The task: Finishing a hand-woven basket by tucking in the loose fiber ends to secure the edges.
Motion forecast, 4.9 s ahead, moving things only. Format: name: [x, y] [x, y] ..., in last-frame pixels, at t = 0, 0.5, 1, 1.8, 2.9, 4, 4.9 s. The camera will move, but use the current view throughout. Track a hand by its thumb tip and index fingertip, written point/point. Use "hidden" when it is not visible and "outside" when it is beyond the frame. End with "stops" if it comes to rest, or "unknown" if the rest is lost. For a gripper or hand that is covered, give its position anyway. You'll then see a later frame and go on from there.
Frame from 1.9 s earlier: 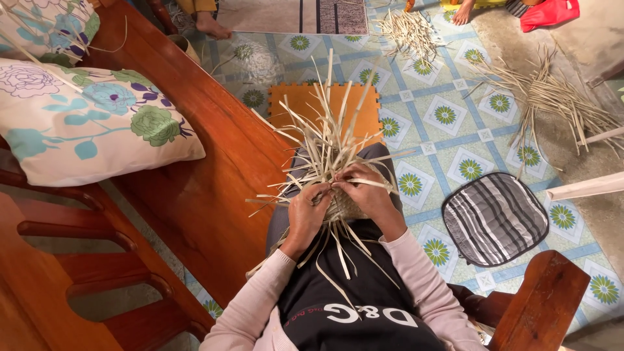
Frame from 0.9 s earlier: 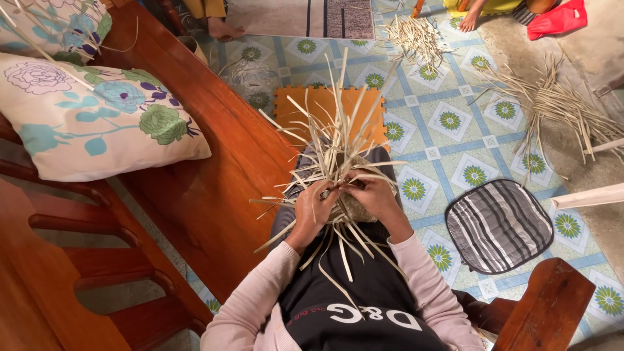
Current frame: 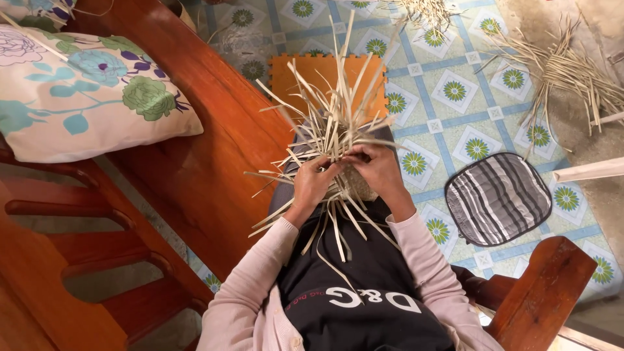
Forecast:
left hand: [345, 164]/[341, 169] [338, 160]/[340, 158] [342, 171]/[343, 163] [326, 172]/[330, 166] [331, 163]/[333, 161] [329, 164]/[329, 157] [320, 167]/[318, 169]
right hand: [343, 155]/[346, 151] [355, 192]/[349, 190] [347, 212]/[355, 190] [344, 187]/[337, 168] [345, 165]/[339, 156] [342, 174]/[345, 178] [328, 187]/[334, 189]

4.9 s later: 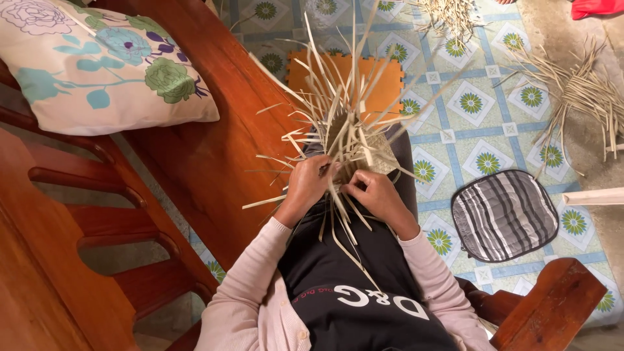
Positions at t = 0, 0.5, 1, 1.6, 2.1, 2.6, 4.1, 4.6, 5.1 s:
partly woven straw basket: [359, 158] [348, 160] [351, 171] [355, 171] [350, 171] [358, 170] [356, 168] [356, 167] [360, 161]
left hand: [338, 166]/[335, 167] [337, 165]/[338, 164] [341, 168]/[344, 165] [335, 165]/[338, 165] [341, 164]/[341, 164] [343, 165]/[344, 166] [352, 157]/[348, 173] [354, 159]/[348, 174] [355, 155]/[351, 163]
right hand: [343, 186]/[348, 189] [352, 171]/[349, 154] [341, 161]/[342, 160] [345, 178]/[337, 178] [345, 161]/[357, 146] [344, 165]/[344, 160] [360, 153]/[361, 148] [363, 179]/[360, 176] [347, 184]/[347, 174]

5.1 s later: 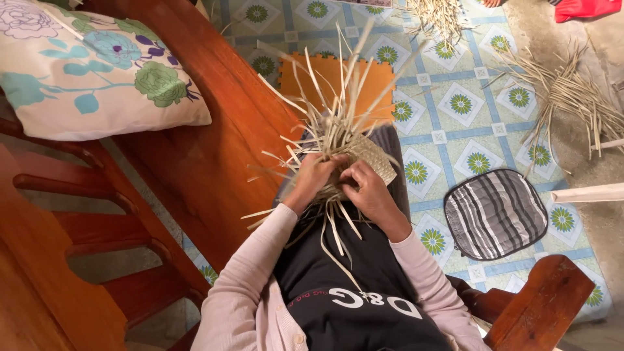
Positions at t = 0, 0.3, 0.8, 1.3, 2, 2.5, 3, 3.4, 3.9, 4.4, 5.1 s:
left hand: [349, 155]/[345, 164] [331, 149]/[330, 164] [326, 164]/[326, 162] [327, 170]/[330, 165] [331, 163]/[327, 162] [331, 165]/[332, 165] [334, 165]/[327, 166] [333, 167]/[328, 169] [337, 169]/[336, 164] [333, 168]/[333, 171] [340, 168]/[345, 167]
right hand: [341, 185]/[340, 175] [341, 183]/[337, 178] [339, 184]/[337, 179] [331, 155]/[323, 155] [333, 157]/[335, 155] [337, 175]/[333, 173] [341, 169]/[357, 151] [345, 179]/[359, 149] [347, 173]/[361, 151] [353, 179]/[363, 165] [336, 178]/[348, 169]

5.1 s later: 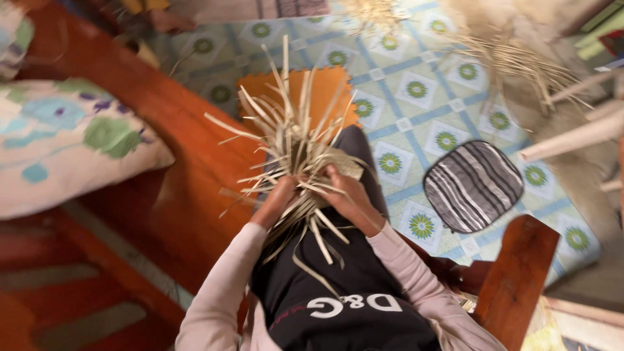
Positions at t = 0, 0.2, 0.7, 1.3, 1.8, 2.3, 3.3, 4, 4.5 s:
partly woven straw basket: [317, 174] [323, 175] [318, 171] [319, 173] [321, 170] [308, 150] [312, 154] [315, 158] [310, 155]
left hand: [311, 176]/[317, 174] [297, 192]/[310, 180] [304, 180]/[299, 175] [298, 172]/[297, 178] [314, 155]/[305, 171] [293, 179]/[293, 162] [306, 180]/[304, 162] [307, 180]/[312, 164] [305, 192]/[301, 169]
right hand: [307, 187]/[318, 176] [315, 184]/[324, 172] [310, 185]/[317, 171] [307, 188]/[312, 183] [310, 191]/[312, 184] [322, 173]/[332, 162] [298, 196]/[345, 139] [297, 193]/[347, 142] [297, 195]/[340, 142]

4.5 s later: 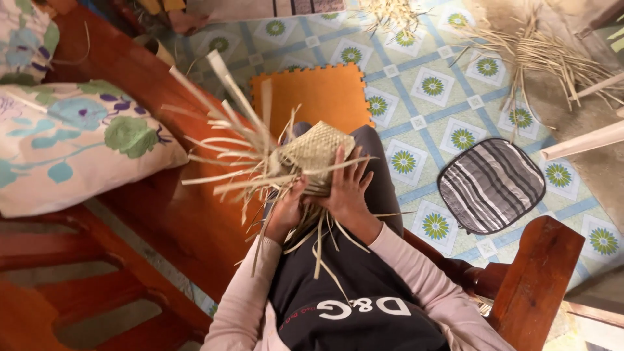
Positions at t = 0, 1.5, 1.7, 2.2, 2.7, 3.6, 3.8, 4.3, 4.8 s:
partly woven straw basket: [314, 159] [330, 170] [332, 172] [334, 171] [321, 172] stops
left hand: [310, 195]/[305, 172] [321, 178]/[324, 180] [322, 177]/[324, 180] [306, 196]/[309, 172] [286, 177]/[276, 200] [311, 182]/[307, 173] [312, 178]/[307, 171] [305, 178]/[300, 179] [303, 168]/[303, 175]
right hand: [303, 199]/[343, 145] [469, 152]/[450, 175] [466, 151]/[449, 174] [300, 212]/[288, 186] [296, 215]/[286, 202] [294, 217]/[280, 196] [295, 218]/[279, 197] [298, 220]/[284, 199] [298, 219]/[274, 201]

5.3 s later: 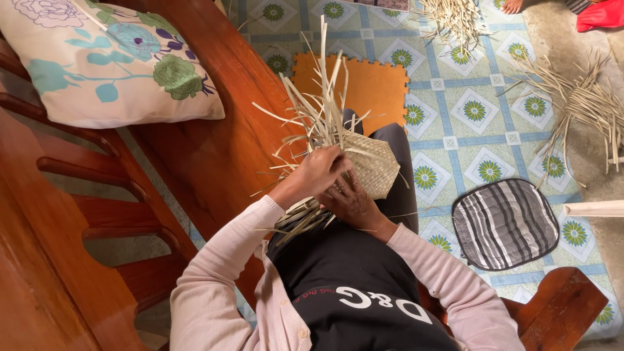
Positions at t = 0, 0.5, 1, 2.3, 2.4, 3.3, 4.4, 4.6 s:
left hand: [352, 165]/[345, 163] [340, 158]/[337, 158] [340, 164]/[332, 161] [342, 172]/[339, 163] [343, 170]/[339, 161] [329, 155]/[326, 159] [326, 149]/[330, 152] [327, 154]/[330, 157]
right hand: [317, 204]/[312, 190] [318, 202]/[306, 183] [320, 203]/[307, 182] [323, 203]/[308, 181] [323, 203]/[309, 180] [321, 202]/[311, 179] [319, 200]/[324, 168] [320, 199]/[326, 168]

